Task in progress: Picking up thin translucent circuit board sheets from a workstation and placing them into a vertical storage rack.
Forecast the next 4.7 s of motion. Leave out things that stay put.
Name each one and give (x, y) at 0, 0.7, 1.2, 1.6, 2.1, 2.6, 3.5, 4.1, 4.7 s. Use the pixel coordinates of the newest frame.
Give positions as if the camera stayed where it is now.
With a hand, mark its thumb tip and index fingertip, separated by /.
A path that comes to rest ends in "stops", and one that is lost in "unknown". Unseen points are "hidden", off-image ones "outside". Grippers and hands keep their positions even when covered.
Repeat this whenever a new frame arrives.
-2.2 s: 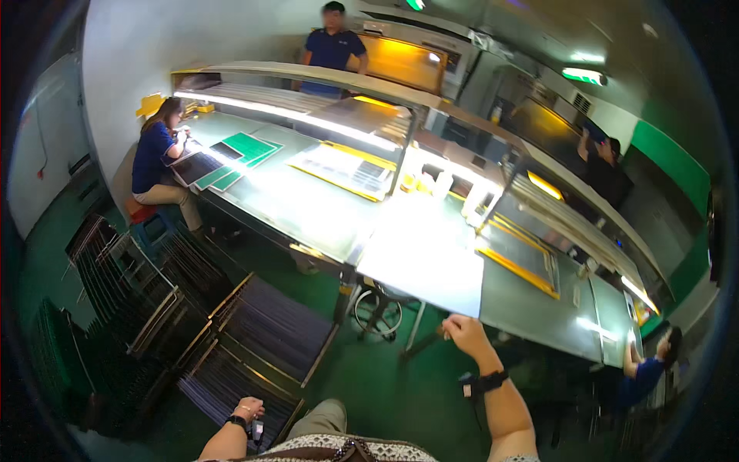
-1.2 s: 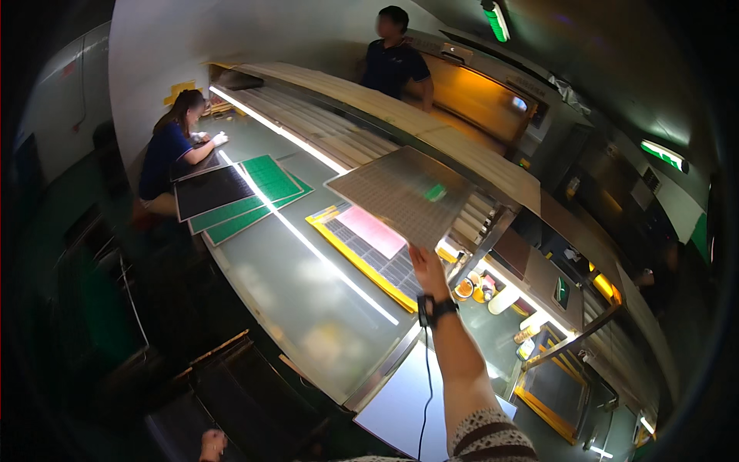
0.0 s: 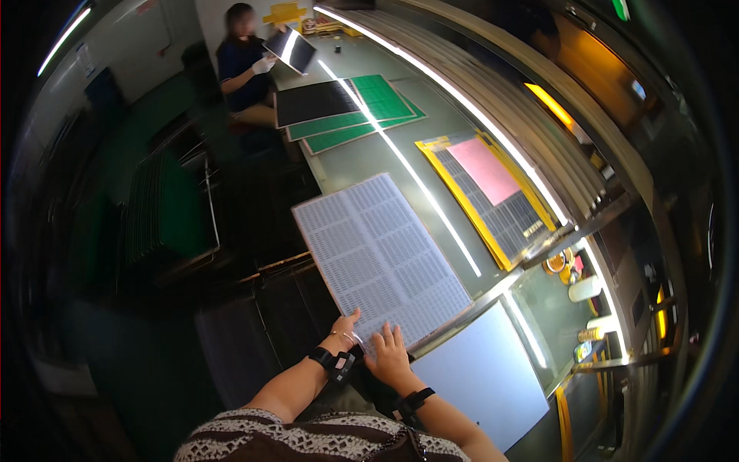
pale blue circuit board panel: (379, 256) (394, 268) (438, 252) (398, 268) (388, 265) (383, 269) (431, 277) stops
clear film with bold black pattern: hidden hidden hidden (393, 266) (386, 263) (435, 206) (470, 378) (483, 389) (480, 388)
left hand: (358, 308)/(364, 308) (332, 291)/(338, 292) (327, 248)/(355, 234) (359, 286)/(370, 287) (353, 293)/(367, 293) (352, 290)/(356, 297) (415, 303)/(409, 314) (467, 302)/(465, 304) (474, 303)/(470, 300)
right hand: (368, 353)/(378, 335) (382, 326)/(378, 322) (456, 305)/(454, 295) (434, 328)/(437, 334) (384, 354)/(388, 345) (523, 306)/(516, 299) outside/(472, 455) outside outside

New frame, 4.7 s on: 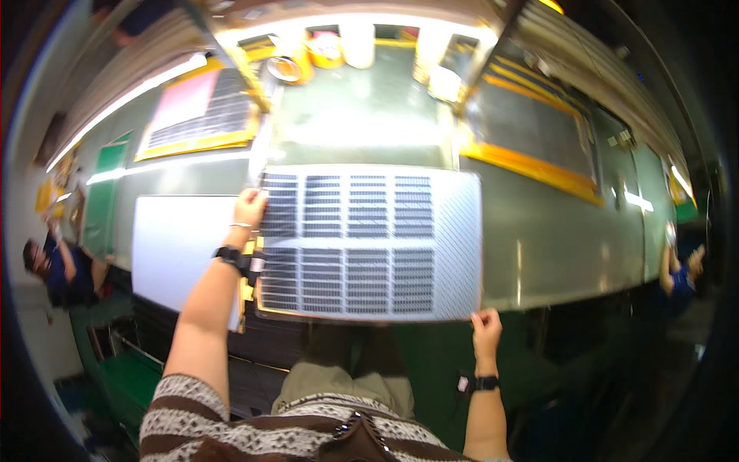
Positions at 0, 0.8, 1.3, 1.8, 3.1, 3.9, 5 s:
pale blue circuit board panel: (180, 248) (180, 248) (180, 248) (180, 248) (198, 240) (196, 242) (213, 242)
clear film with fine grey pattern: hidden hidden hidden hidden hidden (187, 255) (156, 253)
left hand: (267, 195)/(266, 195) (278, 190)/(280, 171) unknown
right hand: (474, 315)/(479, 319) (480, 300)/(491, 282) (477, 200)/(478, 178) (482, 337)/(482, 316) (537, 206)/(534, 189) (258, 197)/(252, 192) (205, 267)/(208, 269)

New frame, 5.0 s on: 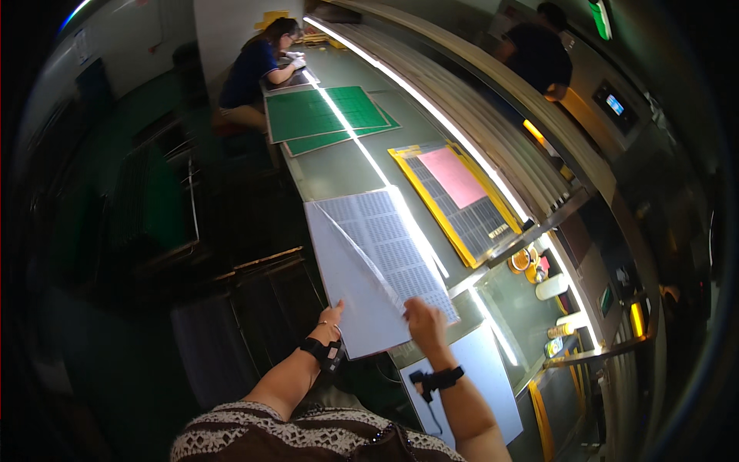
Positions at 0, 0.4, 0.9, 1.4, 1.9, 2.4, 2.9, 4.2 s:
pale blue circuit board panel: (375, 271) (359, 259) (374, 259) stops
clear film with fine grey pattern: (387, 248) (449, 279) (445, 371) (460, 401) (465, 405) (467, 404) (454, 401) (459, 401)
left hand: (341, 296)/(348, 304) (318, 282)/(310, 279) (388, 303)/(388, 309) (449, 319)/(446, 318) (468, 326)/(467, 327) (461, 322)/(462, 324) (461, 326)/(459, 318) (462, 328)/(471, 313)
right hand: (413, 306)/(409, 307) (521, 350)/(524, 346) (458, 446)/(463, 443) outside outside outside outside (509, 431)/(519, 424)

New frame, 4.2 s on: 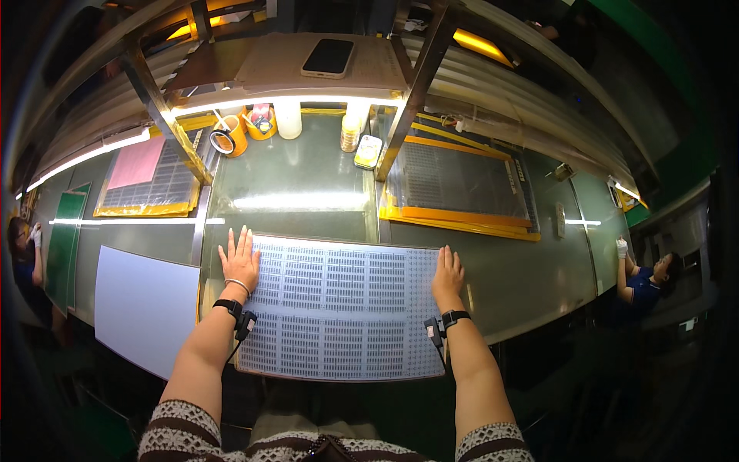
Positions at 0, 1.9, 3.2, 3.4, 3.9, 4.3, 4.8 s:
pale blue circuit board panel: (146, 307) (146, 307) (165, 395) (170, 426) (198, 421) (204, 413) (203, 413)
clear film with fine grey pattern: (341, 308) (229, 26) hidden hidden hidden hidden hidden
pale blue circuit board panel: (341, 308) (212, 30) hidden hidden hidden hidden hidden
left hand: (257, 254)/(249, 233) (102, 329)/(96, 315) (218, 433)/(221, 431) (254, 448)/(257, 447) (330, 451)/(328, 450) (329, 454)/(329, 452) outside
right hand: (442, 266)/(444, 249) (388, 222)/(384, 200) (172, 389)/(177, 380) (180, 413)/(186, 404) (212, 419)/(216, 411) (219, 413)/(222, 404) (216, 413)/(219, 404)

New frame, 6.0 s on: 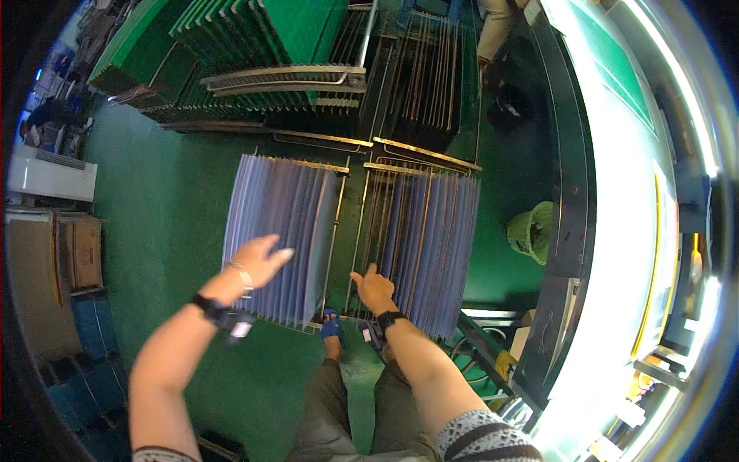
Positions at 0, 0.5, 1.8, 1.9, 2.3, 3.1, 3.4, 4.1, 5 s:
metal rack of blue panels: (416, 248) (416, 248) (402, 300) (398, 317) (288, 353) (57, 321) (45, 276) (40, 179) (76, 73)
left hand: (285, 252)/(273, 236) (321, 233)/(327, 246) (310, 286)/(324, 285) (287, 307)/(306, 305) (186, 363)/(203, 362) (72, 376)/(74, 365) (64, 330)/(68, 321) (43, 229)/(49, 225) (60, 105)/(65, 104)
right hand: (363, 275)/(380, 264) (490, 276)/(484, 273) (472, 322)/(467, 314) (459, 304)/(452, 294) (345, 316)/(325, 283) (69, 310)/(72, 300) (43, 249)/(46, 245) (42, 152)/(44, 154) (85, 63)/(87, 68)

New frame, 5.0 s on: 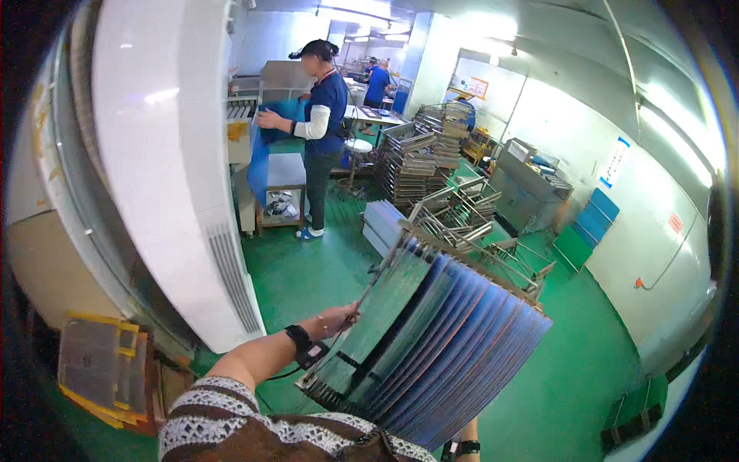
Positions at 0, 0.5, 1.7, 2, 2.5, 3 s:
metal rack of blue panels: (433, 341) (456, 281) (431, 296) (429, 289) stops
left hand: (355, 311)/(359, 321) (401, 256)/(404, 265) (408, 270)/(410, 276) (404, 264)/(399, 276) (319, 275)/(317, 282) (387, 283)/(384, 288)
right hand: (463, 398)/(449, 393) (484, 310)/(474, 311) (441, 328)/(433, 331) (445, 333)/(440, 338) (443, 358)/(436, 362) (478, 334)/(480, 335)

